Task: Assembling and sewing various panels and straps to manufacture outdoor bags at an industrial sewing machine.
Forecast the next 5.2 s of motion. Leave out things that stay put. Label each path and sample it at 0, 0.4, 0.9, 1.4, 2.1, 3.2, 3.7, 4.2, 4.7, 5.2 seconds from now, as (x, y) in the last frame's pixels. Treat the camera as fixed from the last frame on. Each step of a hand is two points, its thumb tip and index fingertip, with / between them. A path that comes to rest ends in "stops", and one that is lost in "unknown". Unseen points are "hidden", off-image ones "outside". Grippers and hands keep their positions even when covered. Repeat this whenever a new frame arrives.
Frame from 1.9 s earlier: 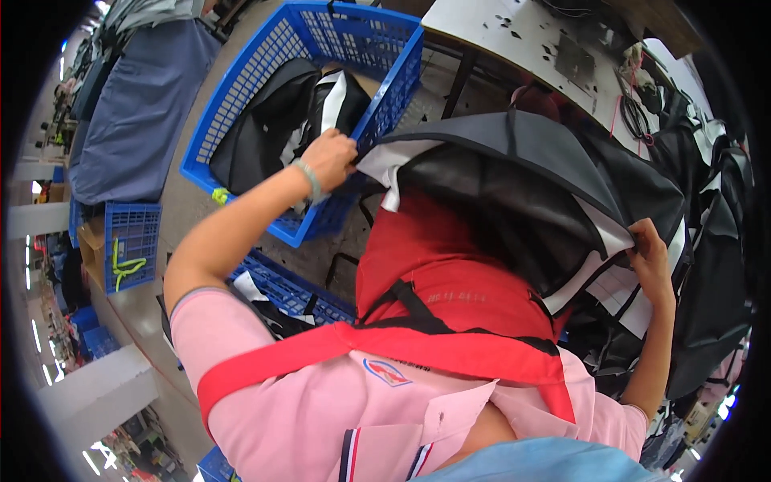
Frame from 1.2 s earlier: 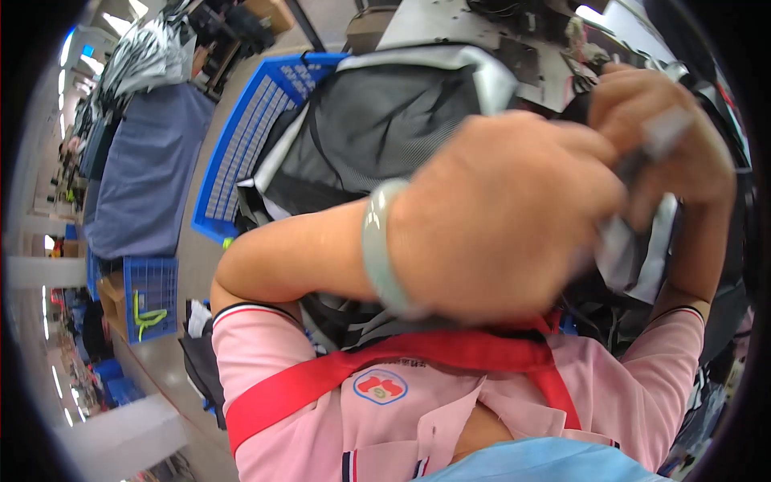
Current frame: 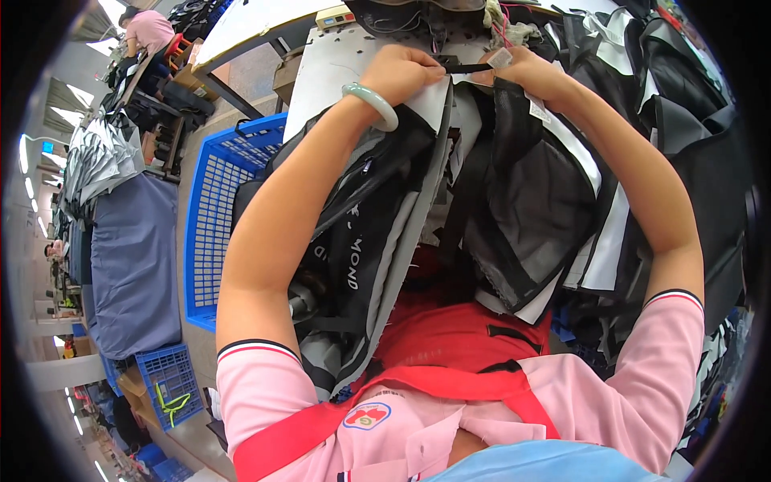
black and gray bag panel assembly: (446, 205) (449, 199) (450, 193) (455, 187) (446, 186) (416, 237) (312, 334) (258, 355) (313, 318) (351, 308)
left hand: (442, 74)/(440, 74) (436, 62)/(433, 60) (435, 59)/(430, 57) (439, 51)/(435, 47) (430, 45)/(429, 43) (384, 162)/(391, 156) (357, 441)/(357, 441) (374, 433)/(374, 433) (474, 362)/(477, 355) (573, 374)/(601, 347)
right hand: (475, 80)/(475, 78) (471, 62)/(466, 66) (467, 61)/(466, 58) (479, 50)/(485, 50) (478, 46)/(469, 42) (513, 136)/(498, 81) unknown

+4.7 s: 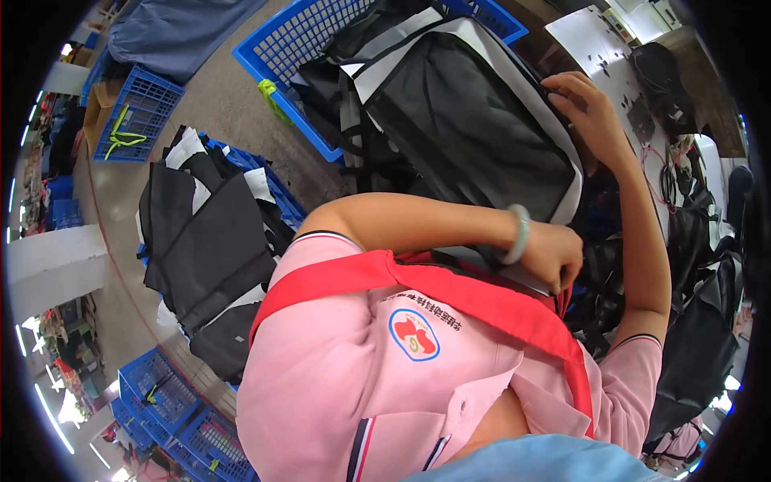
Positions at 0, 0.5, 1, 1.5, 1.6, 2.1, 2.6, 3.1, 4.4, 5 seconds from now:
black and gray bag panel assembly: (464, 133) (494, 161) (532, 196) (578, 211) (580, 207) (591, 194) (581, 188) (577, 188) (529, 198) (546, 196)
left hand: (552, 292)/(556, 288) (592, 362)/(615, 358) (599, 120)/(582, 109) (640, 155)/(640, 148) (639, 152)/(639, 145) (658, 127)/(655, 120) (656, 118)/(653, 109) (654, 108)/(654, 104) (414, 128)/(417, 107) (470, 97)/(474, 89)
right hand: (558, 101)/(549, 86) (481, 73)/(481, 60) (610, 166)/(610, 154) (640, 182)/(647, 155) (640, 176)/(640, 157) (667, 152)/(662, 155) (665, 139)/(660, 135) (666, 131)/(663, 128) (625, 170)/(625, 168) (623, 169)/(622, 163)

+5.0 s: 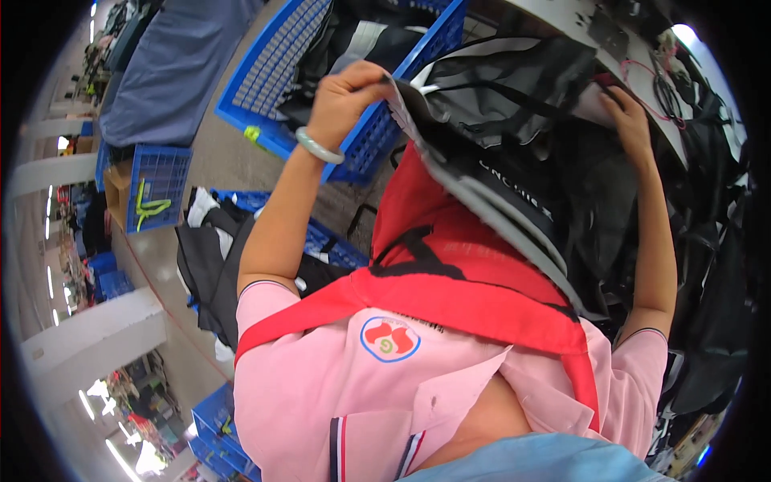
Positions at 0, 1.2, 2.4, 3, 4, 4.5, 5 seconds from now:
black and gray bag panel assembly: (518, 157) (623, 162) (618, 108) (616, 109) (578, 129) (482, 92) (269, 53)
left hand: (390, 93)/(391, 84) (602, 40)/(597, 39) (601, 13)/(596, 6) (616, 17)/(613, 11) (483, 45)/(475, 42) (359, 43)/(363, 40) (217, 89)/(217, 86)
right hand: (603, 95)/(602, 89) (571, 107)/(572, 74) (603, 77)/(591, 70) (618, 72)/(606, 66) (559, 153)/(545, 142) (491, 266)/(472, 251) (441, 158)/(432, 153)

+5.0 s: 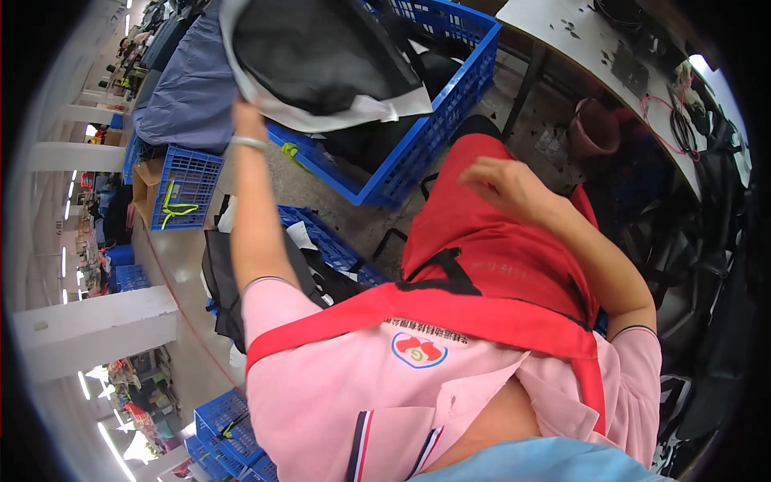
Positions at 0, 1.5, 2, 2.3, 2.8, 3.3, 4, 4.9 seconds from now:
black and gray bag panel assembly: (325, 66) (384, 72) stops
black scissors with pink cord: (683, 127) (675, 153) (678, 117) hidden hidden hidden hidden hidden
dirty white rag: hidden (707, 114) (709, 116) (710, 117) (686, 104) (685, 99) hidden hidden
crumpled black cloth: (706, 127) (706, 127) (706, 127) (706, 127) (706, 127) (698, 103) (687, 108) (681, 115)
left hand: (271, 94)/(271, 91) (695, 126)/(707, 111) (709, 99)/(709, 88) (697, 111)/(702, 105) (684, 142)/(693, 129) (688, 135)/(690, 124) (699, 129)/(706, 120) (677, 154)/(681, 151)
right hand: (483, 185)/(475, 180) (676, 170)/(678, 164) (682, 126)/(681, 125) (701, 124)/(700, 122) (695, 128)/(697, 124) (694, 116)/(698, 112) (704, 114)/(710, 106) (693, 121)/(698, 112)

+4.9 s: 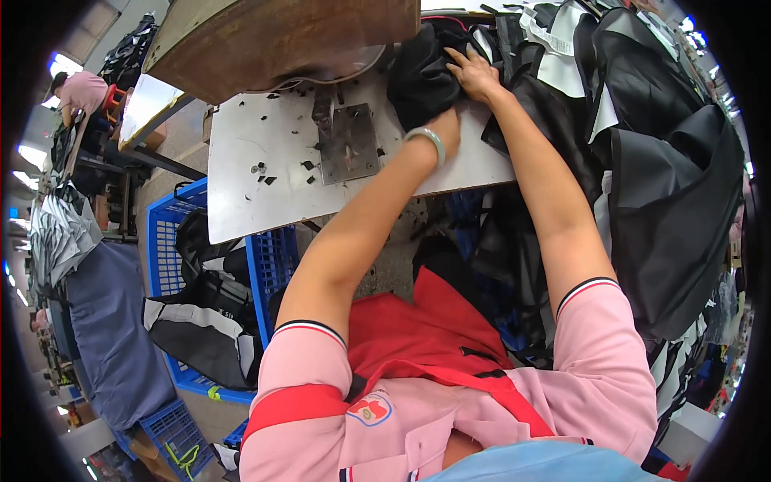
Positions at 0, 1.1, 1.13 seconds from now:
left hand: (452, 128)/(454, 115) (400, 328)/(402, 321) (397, 332)/(399, 325)
right hand: (441, 64)/(440, 44) (504, 90)/(499, 81) (508, 93)/(503, 84)

